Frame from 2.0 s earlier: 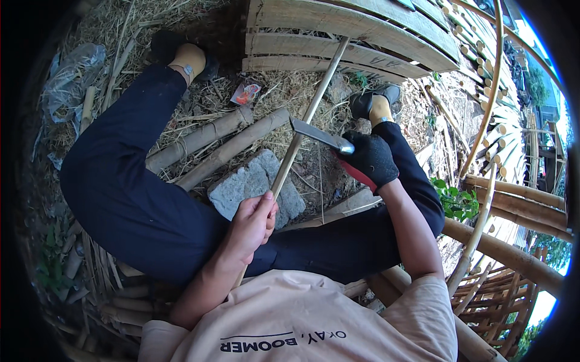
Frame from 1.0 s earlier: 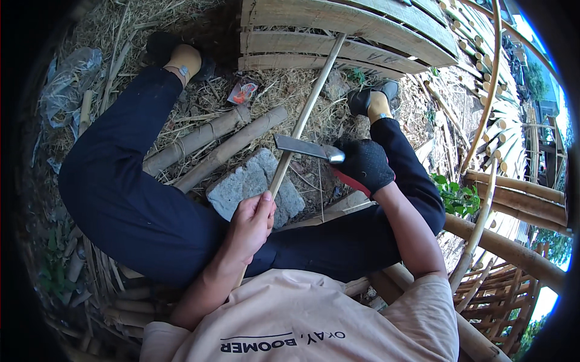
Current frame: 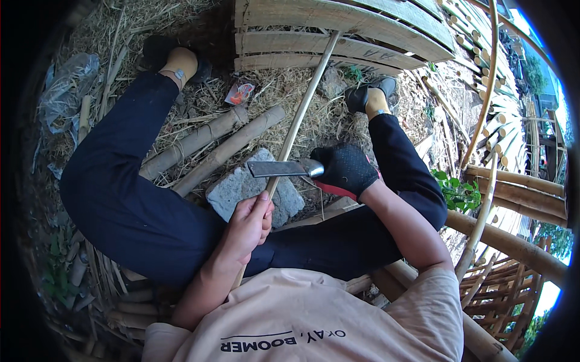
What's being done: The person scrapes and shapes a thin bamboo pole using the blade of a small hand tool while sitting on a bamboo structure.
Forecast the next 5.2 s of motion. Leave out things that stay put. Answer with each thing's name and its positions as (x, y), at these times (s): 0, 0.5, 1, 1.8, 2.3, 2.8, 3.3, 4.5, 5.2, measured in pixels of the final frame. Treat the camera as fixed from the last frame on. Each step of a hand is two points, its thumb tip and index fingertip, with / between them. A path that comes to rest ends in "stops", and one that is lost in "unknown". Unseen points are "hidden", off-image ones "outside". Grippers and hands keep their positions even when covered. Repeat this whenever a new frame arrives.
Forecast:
flat-bladed knife: (291, 168) (290, 166) (328, 120) (296, 164) (302, 160) (296, 158) (295, 164) (288, 167) (294, 165)
right hand: (315, 173)/(316, 162) (321, 168)/(321, 157) (343, 136)/(349, 131) (327, 161)/(326, 152) (324, 163)/(325, 152) (330, 155)/(331, 148) (318, 170)/(320, 158) stops

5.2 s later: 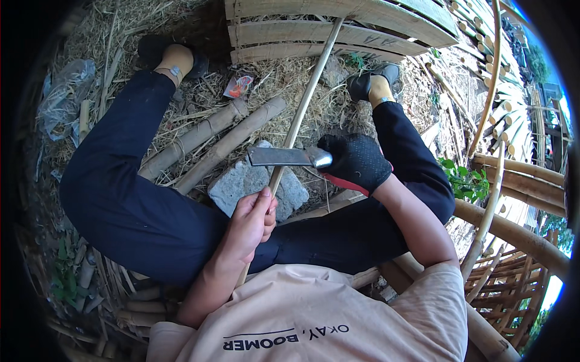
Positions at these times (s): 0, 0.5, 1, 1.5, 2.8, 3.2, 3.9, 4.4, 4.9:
flat-bladed knife: (295, 157) (291, 157) (318, 120) (296, 158) (318, 127) (304, 141) (315, 117) (298, 162) (310, 130)
right hand: (318, 165)/(324, 151) (325, 160)/(324, 152) (340, 138)/(344, 132) (321, 163)/(324, 152) (345, 144)/(346, 139) (325, 154)/(331, 144) (342, 137)/(343, 132) (325, 164)/(326, 150) (336, 145)/(339, 138)

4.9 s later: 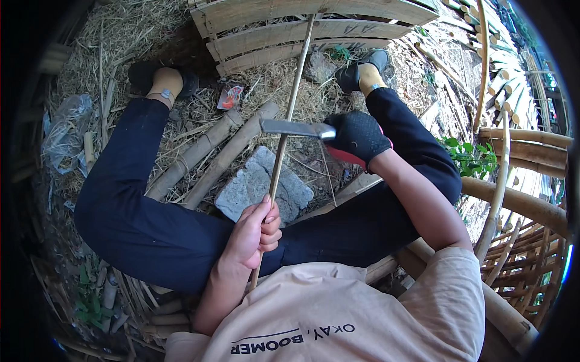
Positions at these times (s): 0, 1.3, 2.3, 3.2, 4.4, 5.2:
flat-bladed knife: (303, 129) (317, 113) (316, 112) (311, 114) (311, 102) (299, 108)
right hand: (330, 141)/(332, 133) (344, 125)/(346, 122) (339, 127)/(342, 121) (339, 129)/(340, 125) (339, 112)/(341, 111) (325, 118)/(331, 114)

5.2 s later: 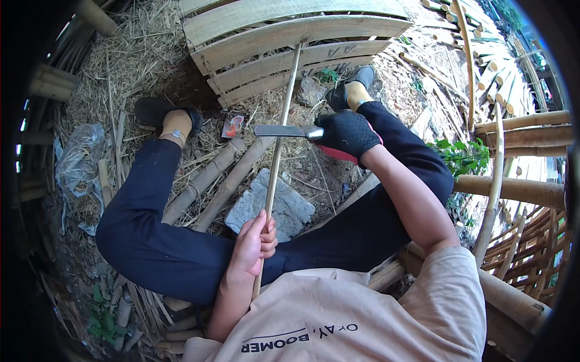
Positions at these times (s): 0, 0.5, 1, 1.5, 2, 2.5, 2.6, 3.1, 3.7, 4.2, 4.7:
flat-bladed knife: (294, 131) (297, 135) (286, 163) (306, 123) (290, 161) (311, 112) (297, 130) (288, 153) (286, 171) (284, 173) (311, 124)
right hand: (317, 138)/(323, 134) (324, 141)/(327, 138) (311, 160)/(316, 153) (332, 131)/(332, 128) (318, 153)/(319, 148) (331, 127)/(335, 124) (320, 140)/(325, 134) (316, 158)/(316, 153) (307, 173)/(314, 163) (314, 173)/(317, 166) (326, 140)/(334, 135)

